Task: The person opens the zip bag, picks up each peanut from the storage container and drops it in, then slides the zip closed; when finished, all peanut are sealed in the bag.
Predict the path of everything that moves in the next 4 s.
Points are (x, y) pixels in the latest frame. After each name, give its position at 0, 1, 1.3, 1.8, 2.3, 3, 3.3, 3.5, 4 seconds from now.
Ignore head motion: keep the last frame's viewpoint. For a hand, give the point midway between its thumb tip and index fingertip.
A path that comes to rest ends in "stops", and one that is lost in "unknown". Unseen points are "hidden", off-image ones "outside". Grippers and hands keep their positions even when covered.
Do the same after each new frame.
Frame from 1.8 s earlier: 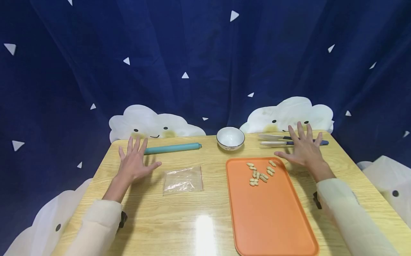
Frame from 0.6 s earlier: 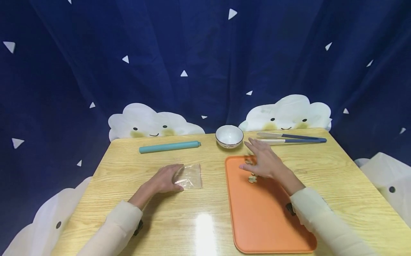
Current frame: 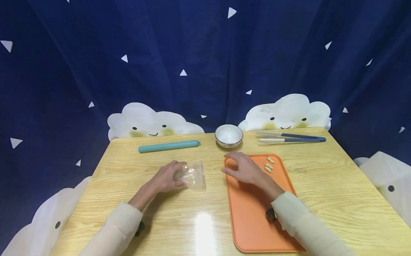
clear zip bag: (189, 176) (197, 174) (198, 177) (200, 182) stops
left hand: (189, 174) (198, 173) (203, 167) (211, 169) (210, 172) (208, 170) (210, 172) (208, 174) (213, 180)
right hand: (225, 162) (212, 168) (212, 168) (212, 168) (214, 170) (218, 168) (216, 171) (215, 173) (218, 177)

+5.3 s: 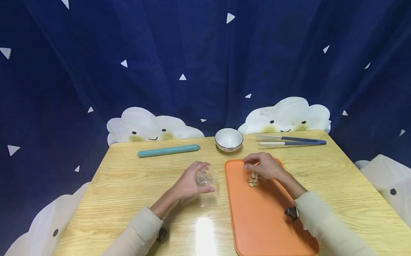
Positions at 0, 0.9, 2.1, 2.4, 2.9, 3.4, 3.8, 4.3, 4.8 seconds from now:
peanut in shell: hidden (248, 165) (215, 171) (210, 174) hidden hidden hidden hidden hidden
peanut in shell: (252, 169) (252, 169) (252, 169) (252, 169) (252, 169) (252, 169) (252, 170) (252, 168) (244, 164)
right hand: (245, 164) (251, 164) (218, 171) (213, 173) (232, 169) (252, 165) (255, 166) (255, 167) (247, 164)

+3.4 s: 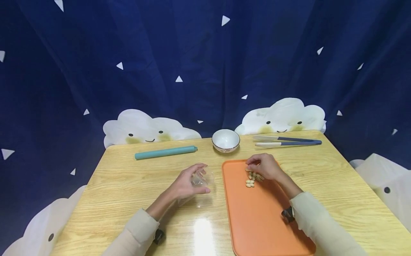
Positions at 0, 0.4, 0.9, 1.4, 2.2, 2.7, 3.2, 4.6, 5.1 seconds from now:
peanut in shell: (249, 170) (249, 170) (249, 168) (241, 165) (208, 175) hidden hidden hidden hidden
peanut in shell: (250, 176) (250, 176) (250, 176) (250, 176) (250, 176) (250, 176) (250, 176) (249, 175) (237, 168)
right hand: (249, 165) (251, 167) (252, 167) (244, 165) (212, 174) (220, 171) (241, 166) (250, 172) (239, 166)

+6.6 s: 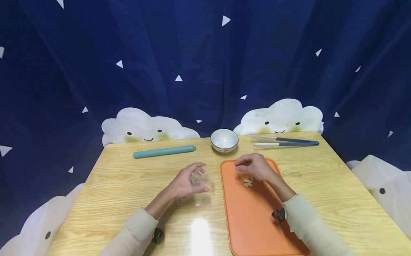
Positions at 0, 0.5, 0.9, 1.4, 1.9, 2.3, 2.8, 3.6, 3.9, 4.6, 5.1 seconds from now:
peanut in shell: (251, 178) (251, 178) (251, 178) (248, 177) (233, 171) (216, 170) (205, 176) hidden hidden hidden hidden
right hand: (237, 167) (251, 171) (251, 174) (250, 171) (235, 168) (220, 169) (210, 175) (239, 172) (246, 175) (250, 181) (246, 175)

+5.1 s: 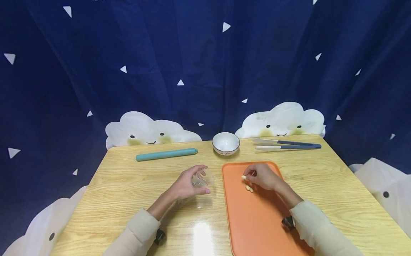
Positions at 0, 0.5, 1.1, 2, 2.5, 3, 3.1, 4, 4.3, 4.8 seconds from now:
peanut in shell: (245, 177) (230, 171) (206, 178) hidden hidden hidden hidden hidden hidden hidden
peanut in shell: (250, 188) (250, 188) (250, 188) (250, 188) (249, 188) (248, 188) (248, 187) (220, 171) (212, 175) hidden
right hand: (247, 177) (232, 171) (211, 177) (236, 178) (250, 186) (251, 188) (251, 188) (224, 171) (216, 174) (215, 175)

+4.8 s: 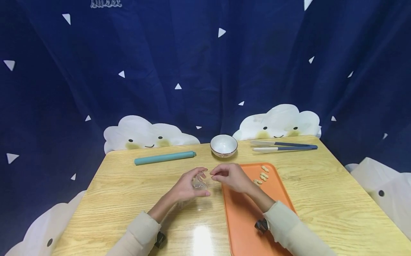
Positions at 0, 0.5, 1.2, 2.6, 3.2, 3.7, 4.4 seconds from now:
peanut in shell: (259, 181) (259, 181) (259, 181) (246, 172) (220, 170) (205, 178) hidden
right hand: (213, 176) (231, 175) (258, 175) (248, 172) (222, 170) (211, 177) (237, 174)

